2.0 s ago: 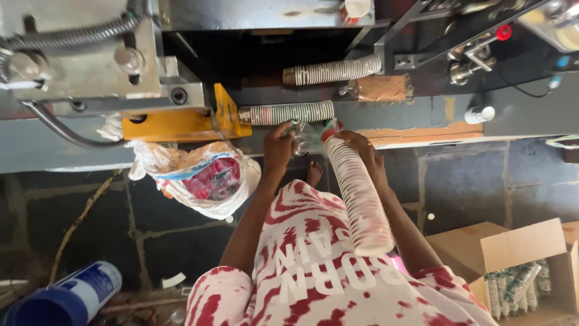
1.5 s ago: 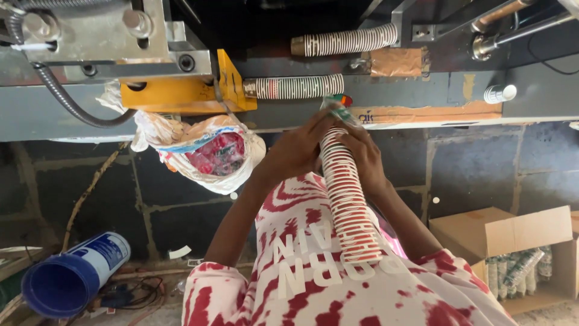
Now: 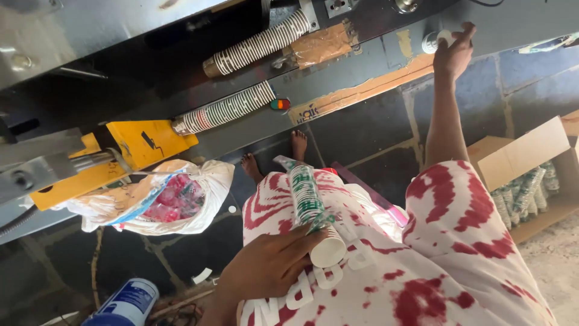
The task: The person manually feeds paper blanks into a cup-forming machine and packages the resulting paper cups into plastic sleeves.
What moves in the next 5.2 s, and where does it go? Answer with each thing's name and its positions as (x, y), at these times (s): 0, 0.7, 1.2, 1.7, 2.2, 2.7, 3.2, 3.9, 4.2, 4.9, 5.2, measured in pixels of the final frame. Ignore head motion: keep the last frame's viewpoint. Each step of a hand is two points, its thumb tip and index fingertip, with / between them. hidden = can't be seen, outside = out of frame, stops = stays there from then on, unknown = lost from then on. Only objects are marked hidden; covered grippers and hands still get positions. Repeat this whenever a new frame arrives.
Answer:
stack of red-printed paper cups: (313, 213) (321, 208) (318, 217) (305, 215) (301, 212) (303, 203) (304, 199) (282, 193) (271, 194) (239, 173) (324, 180)
clear plastic sleeve with green print: (306, 195) (314, 188) (309, 196) (291, 192) (280, 194) (284, 182) (286, 178) (283, 191) (284, 185) (239, 173) (333, 179)
green-printed paper cup: (440, 41) (485, 36) (411, 118) (335, 238) (319, 233) (394, 91) (396, 80) stops
left hand: (306, 263)/(323, 231) (318, 261)/(333, 224) (315, 266)/(328, 228) (304, 248)/(309, 215) (305, 236)/(304, 208) (307, 228)/(305, 196) (308, 223)/(305, 190) (265, 192)/(275, 181) (284, 206)/(279, 181) (235, 172)/(232, 171) (233, 180)/(239, 177)
right hand: (442, 39)/(467, 23) (500, 45)/(493, 35) (437, 133)/(425, 117) (366, 232)/(356, 222) (347, 239)/(335, 228) (396, 111)/(401, 99) (372, 121)/(364, 110) (291, 203)/(289, 205) (275, 187)/(278, 190) (249, 172)/(254, 170) (254, 189)/(254, 201)

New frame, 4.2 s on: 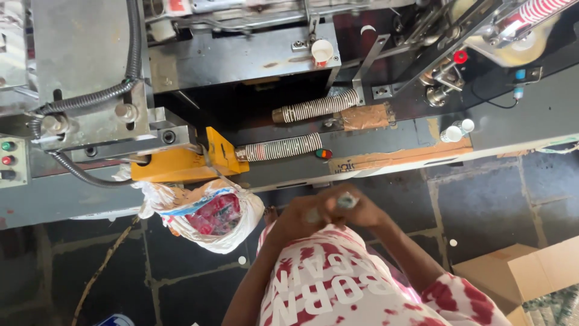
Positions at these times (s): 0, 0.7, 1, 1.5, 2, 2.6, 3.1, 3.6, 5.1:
stack of red-printed paper cups: (317, 214) (285, 197) (368, 207) (309, 187) (295, 200) (321, 191) (289, 198) (298, 215) (481, 256)
clear plastic sleeve with green print: (330, 207) (285, 197) (377, 206) (310, 184) (295, 195) (321, 191) (288, 197) (297, 212) (481, 256)
left hand: (327, 226)/(326, 202) (281, 196)/(279, 194) (287, 194)/(295, 191) (304, 187)/(307, 180) (286, 191)/(284, 181) (285, 185)/(285, 178) (285, 199)/(287, 191) (288, 204)/(286, 202) (247, 223)/(241, 213)
right hand: (322, 207)/(323, 212) (295, 197)/(299, 195) (301, 208)/(297, 220) (311, 176)/(314, 177) (294, 188)/(295, 183) (287, 188)/(287, 183) (294, 199)/(294, 196) (290, 211)/(291, 203) (458, 259)/(472, 259)

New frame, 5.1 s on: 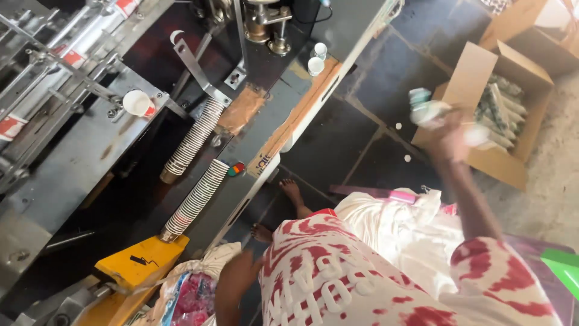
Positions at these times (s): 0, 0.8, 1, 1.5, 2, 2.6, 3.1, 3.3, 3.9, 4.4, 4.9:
stack of green-printed paper cups: (196, 199) (196, 199) (196, 199) (196, 199) (196, 199) (196, 199) (196, 199) (196, 199) (196, 199) (196, 199) (221, 164)
clear plastic sleeve with green print: hidden hidden hidden (230, 257) (224, 264) (233, 189) (246, 170) (256, 168) (282, 191) (271, 193) (242, 192)
left hand: (262, 261)/(251, 258) (225, 271)/(221, 266) (232, 269)/(224, 265) (243, 265)/(242, 264) (223, 269)/(206, 265) (224, 243)/(224, 242) (255, 196)/(253, 199) (265, 187)/(261, 188) (272, 192)/(270, 194) (265, 207)/(261, 206) (215, 197)/(211, 193)
right hand: (435, 138)/(444, 128) (297, 205)/(291, 207) (276, 217)/(268, 222) (237, 249)/(226, 256) (223, 255)/(202, 254) (238, 138)/(238, 141) (266, 188)/(263, 183) (275, 174)/(276, 168) (291, 193)/(287, 185) (310, 193)/(315, 179) (251, 148)/(229, 135)

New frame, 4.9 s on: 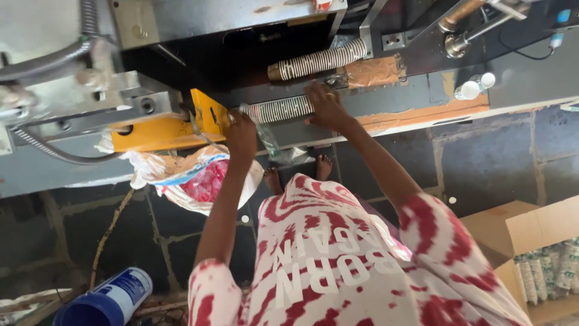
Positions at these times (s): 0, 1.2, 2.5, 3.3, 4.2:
stack of green-printed paper cups: (279, 110) (305, 160) (273, 167) (344, 185) (355, 152)
clear plastic sleeve with green print: (270, 142) (280, 129) (315, 161) (345, 180) (352, 153)
left hand: (246, 127)/(245, 121) (293, 143)/(299, 127) (334, 168)/(329, 155) (338, 181)/(345, 164) (336, 163)/(333, 162)
right hand: (311, 117)/(305, 90) (299, 144)/(294, 128) (351, 157)/(345, 158) (346, 158)/(343, 158) (349, 160)/(353, 156)

